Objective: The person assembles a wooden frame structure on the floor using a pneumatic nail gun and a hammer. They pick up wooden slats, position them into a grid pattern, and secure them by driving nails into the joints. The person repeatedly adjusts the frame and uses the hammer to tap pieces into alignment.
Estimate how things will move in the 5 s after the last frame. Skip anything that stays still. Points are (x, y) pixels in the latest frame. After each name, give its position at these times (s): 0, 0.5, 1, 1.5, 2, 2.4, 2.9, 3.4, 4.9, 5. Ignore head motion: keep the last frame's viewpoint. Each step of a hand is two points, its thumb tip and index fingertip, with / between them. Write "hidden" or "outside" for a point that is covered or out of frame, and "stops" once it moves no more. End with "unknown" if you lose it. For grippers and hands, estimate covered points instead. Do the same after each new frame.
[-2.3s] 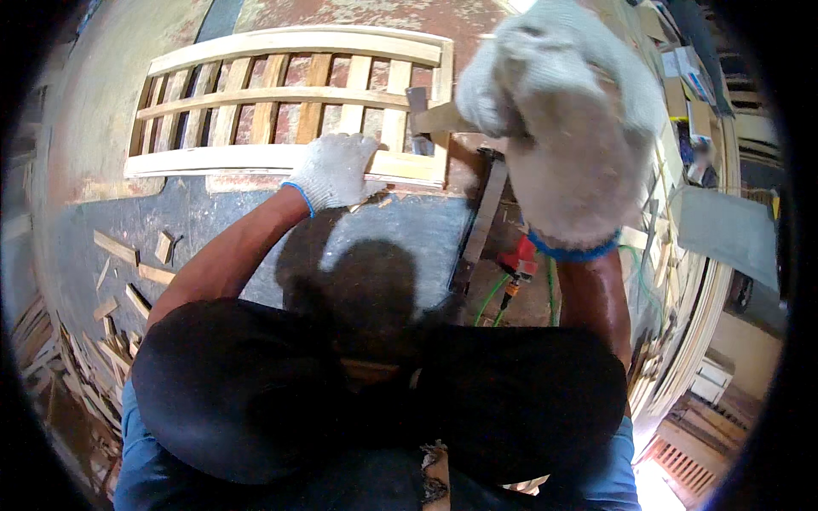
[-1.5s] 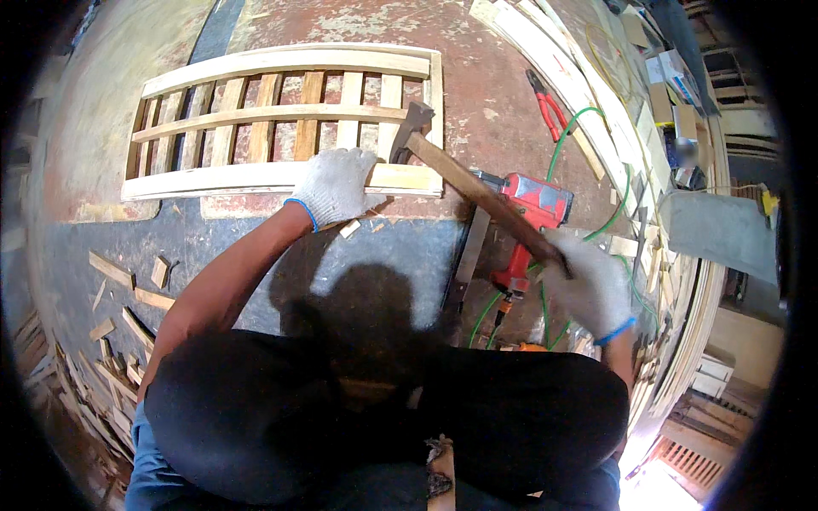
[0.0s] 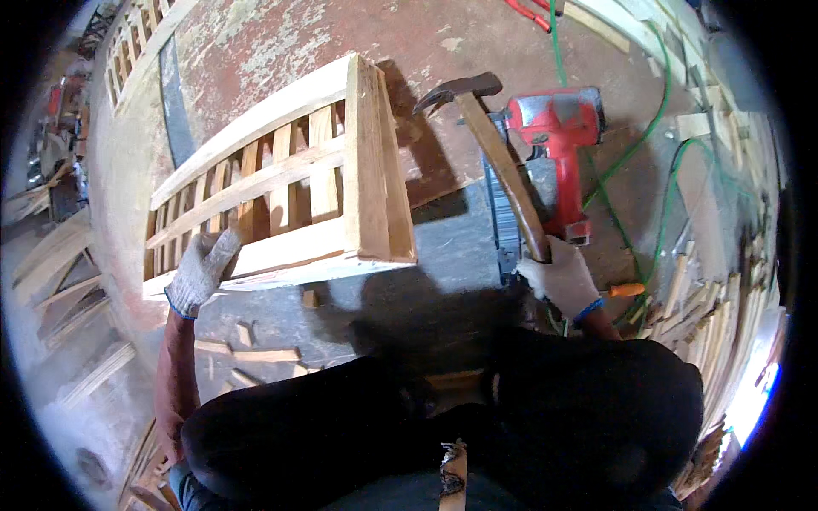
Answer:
slatted wooden frame: (281, 185) (255, 209) (244, 136) (240, 104) (277, 126) (272, 139) (278, 141) (276, 164) (292, 163) (289, 165)
claw hammer with wooden handle: (496, 153) (492, 153) (495, 155) (451, 108) (455, 115) (519, 137) (517, 115) (542, 106) (311, 76) (312, 82)
left hand: (235, 234)/(224, 265) (155, 216)/(161, 239) (171, 108)/(180, 107) (141, 28)/(156, 45) (230, 63)/(229, 57) (275, 142)/(256, 120) (269, 157)/(247, 127) (269, 179)/(247, 150) (286, 178)/(268, 147) (285, 178)/(266, 148)
right hand: (521, 262)/(531, 262) (523, 264)/(527, 261) (522, 265)/(529, 267) (456, 161)/(455, 125) (415, 155)/(414, 154) (514, 210)/(535, 168) (531, 147)/(530, 106) (567, 134)/(575, 106) outside outside

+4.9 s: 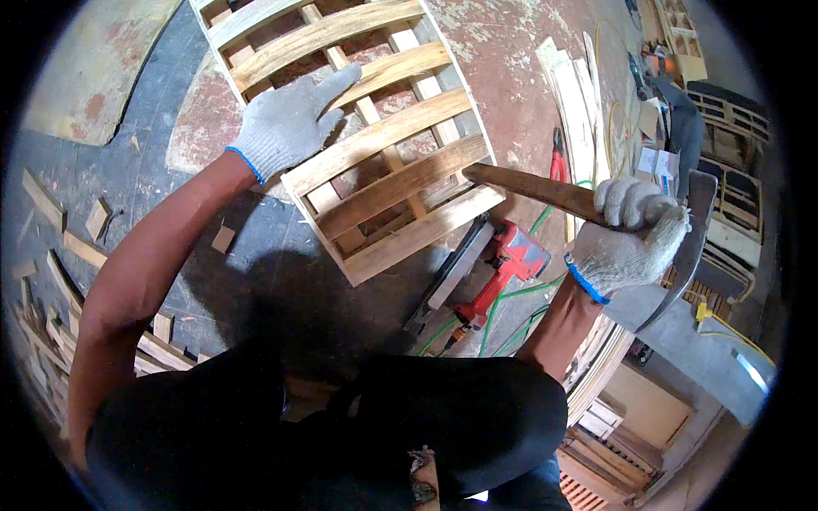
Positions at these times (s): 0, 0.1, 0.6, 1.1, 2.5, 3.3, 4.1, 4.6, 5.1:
slatted wooden frame: (355, 109) (351, 107) (353, 106) (358, 106) (334, 86) outside (325, 128) (324, 125) (338, 127)
claw hammer with wooden handle: (585, 204) (590, 218) (603, 227) (589, 219) (450, 351) (450, 333) (460, 334) (549, 262) (555, 208)
left hand: (334, 112)/(353, 70) (333, 111)/(352, 69) (338, 111)/(355, 69) (337, 110)/(356, 67) (452, 154)/(439, 126) (510, 87)/(503, 61) (377, 280)/(376, 250) (384, 258)/(389, 203) (382, 257)/(392, 207)
right hand: (689, 215)/(647, 221) (699, 232)/(657, 245) (714, 250)/(675, 263) (686, 215)/(650, 229) (426, 354)/(428, 339) (423, 342)/(424, 321) (429, 339)/(432, 322) (518, 282)/(527, 262) (525, 234)/(530, 234)

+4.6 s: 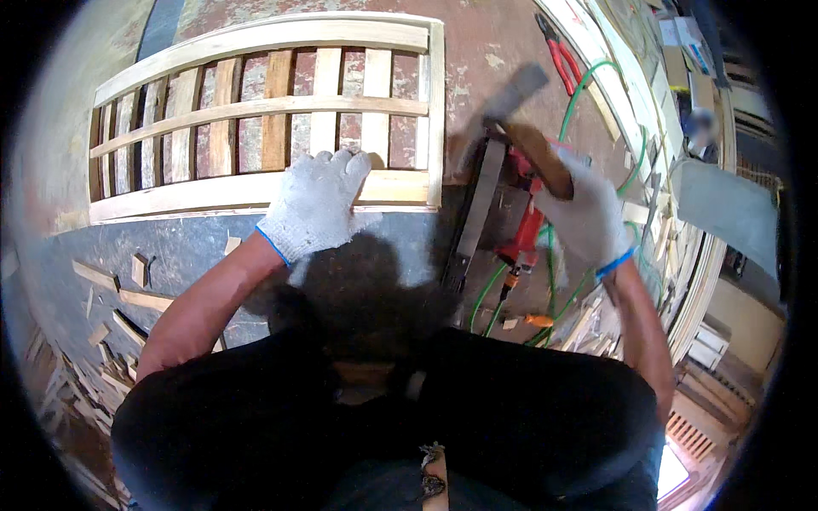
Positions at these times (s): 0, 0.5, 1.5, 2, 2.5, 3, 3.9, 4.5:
slatted wooden frame: (266, 118) (281, 112) (280, 116) (282, 91) (282, 87) stops
claw hammer with wooden handle: (537, 147) (506, 74) (570, 171) (563, 274) (577, 242) stops
red pneumatic nail gun: (511, 204) (511, 204) (511, 204) (511, 204) (519, 190) (516, 187) (516, 192) (515, 197)
left hand: (376, 215)/(360, 157) (374, 215)/(364, 160) (369, 223)/(355, 177) (363, 171)/(345, 127) (353, 173)/(329, 131) stops
right hand: (536, 194)/(542, 167) (525, 132)/(536, 133) (559, 204)/(563, 208) (550, 261)/(569, 249) (531, 192)/(528, 212) (543, 200)/(534, 224) (539, 209)/(514, 216) (533, 208)/(527, 231)

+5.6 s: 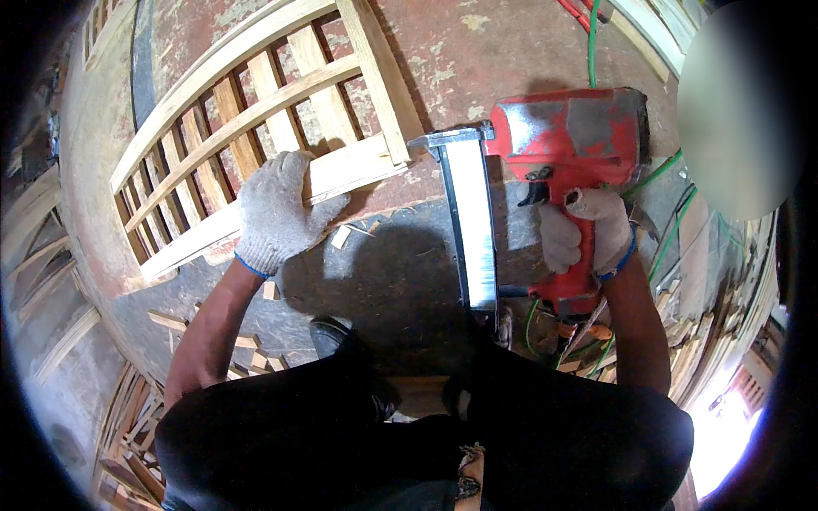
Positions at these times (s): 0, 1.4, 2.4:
slatted wooden frame: (256, 125) (234, 141) (220, 143)
claw hammer with wooden handle: (636, 233) (624, 253) (489, 135)
red pneumatic nail gun: (542, 179) (524, 192) (524, 192)
left hand: (342, 198)/(307, 161) (378, 186)/(396, 137) (360, 179)/(324, 149)
right hand: (581, 194)/(570, 228) (592, 285)/(611, 277) (532, 191)/(541, 172)

